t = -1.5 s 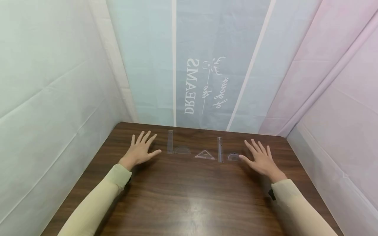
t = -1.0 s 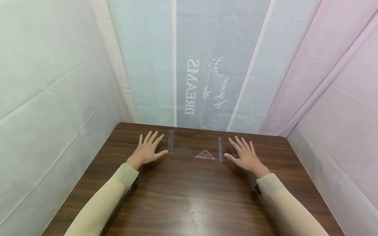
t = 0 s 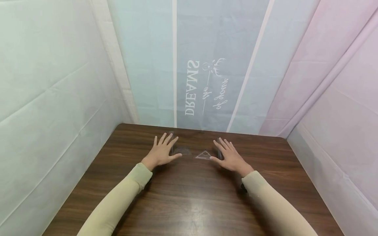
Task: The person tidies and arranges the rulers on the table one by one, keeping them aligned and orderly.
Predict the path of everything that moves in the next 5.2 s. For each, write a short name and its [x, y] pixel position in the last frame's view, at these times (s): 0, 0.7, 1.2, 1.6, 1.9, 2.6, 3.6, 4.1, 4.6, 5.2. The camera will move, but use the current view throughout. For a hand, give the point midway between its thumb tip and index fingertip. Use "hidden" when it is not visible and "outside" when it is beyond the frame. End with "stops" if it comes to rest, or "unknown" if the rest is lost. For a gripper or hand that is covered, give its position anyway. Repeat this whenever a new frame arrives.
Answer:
clear triangular set square: [205, 156] [205, 156] [205, 156] [205, 156] [205, 156] [206, 156] [206, 155] [205, 155] [203, 155] [195, 160]
right hand: [216, 150] [212, 155] [212, 157] [212, 158] [212, 160] [212, 159] [214, 159] [213, 159] [211, 159] [203, 163]

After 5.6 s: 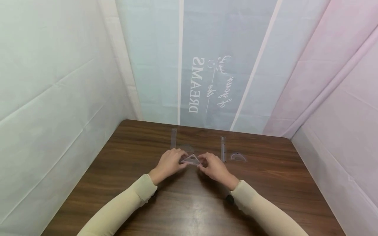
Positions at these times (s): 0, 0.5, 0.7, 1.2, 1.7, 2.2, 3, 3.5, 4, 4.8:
clear triangular set square: [192, 161] [182, 167] [178, 169] [171, 174] [163, 178] [160, 181] [155, 182] stops
left hand: [190, 162] [180, 168] [175, 171] [167, 175] [159, 180] [156, 182] [151, 184] stops
right hand: [200, 164] [191, 172] [188, 174] [181, 179] [173, 184] [169, 187] [167, 189] stops

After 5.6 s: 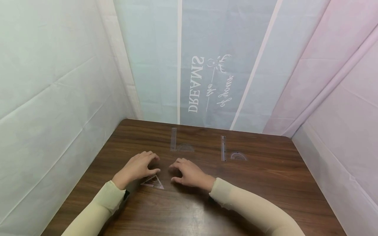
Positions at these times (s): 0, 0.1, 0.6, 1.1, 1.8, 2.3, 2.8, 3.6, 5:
left hand: [161, 167] [163, 165] [174, 154] [181, 149] [185, 149] [185, 150] [186, 149] [185, 150] [187, 155]
right hand: [172, 176] [174, 173] [183, 159] [189, 151] [190, 150] [189, 151] [189, 151] [190, 151] [192, 156]

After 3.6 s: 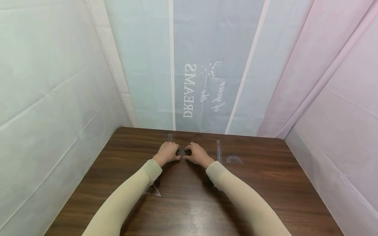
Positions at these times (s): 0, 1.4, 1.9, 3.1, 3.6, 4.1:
faint transparent set square: [181, 153] [183, 158] [183, 162] [180, 173] [179, 178] [178, 183]
left hand: [181, 155] [183, 160] [182, 164] [180, 174] [178, 180] [177, 185]
right hand: [186, 156] [188, 161] [188, 165] [187, 176] [186, 182] [184, 187]

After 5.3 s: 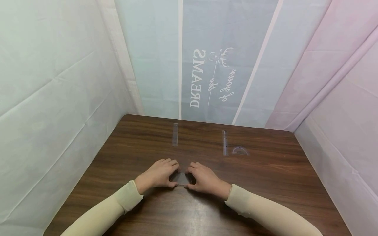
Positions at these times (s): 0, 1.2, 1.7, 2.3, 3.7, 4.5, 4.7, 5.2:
left hand: [181, 180] [180, 181] [181, 180] [181, 180] [200, 166] [214, 157] [218, 155] [227, 152]
right hand: [187, 183] [187, 183] [187, 183] [187, 183] [205, 170] [224, 164] [229, 160] [239, 156]

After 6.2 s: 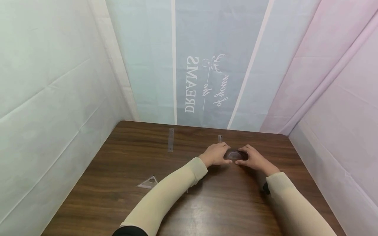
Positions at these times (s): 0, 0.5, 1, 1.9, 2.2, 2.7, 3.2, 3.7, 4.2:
clear semicircular protractor: [234, 156] [234, 156] [235, 156] [235, 155] [235, 156] [235, 156] [235, 156] [233, 155] [227, 156]

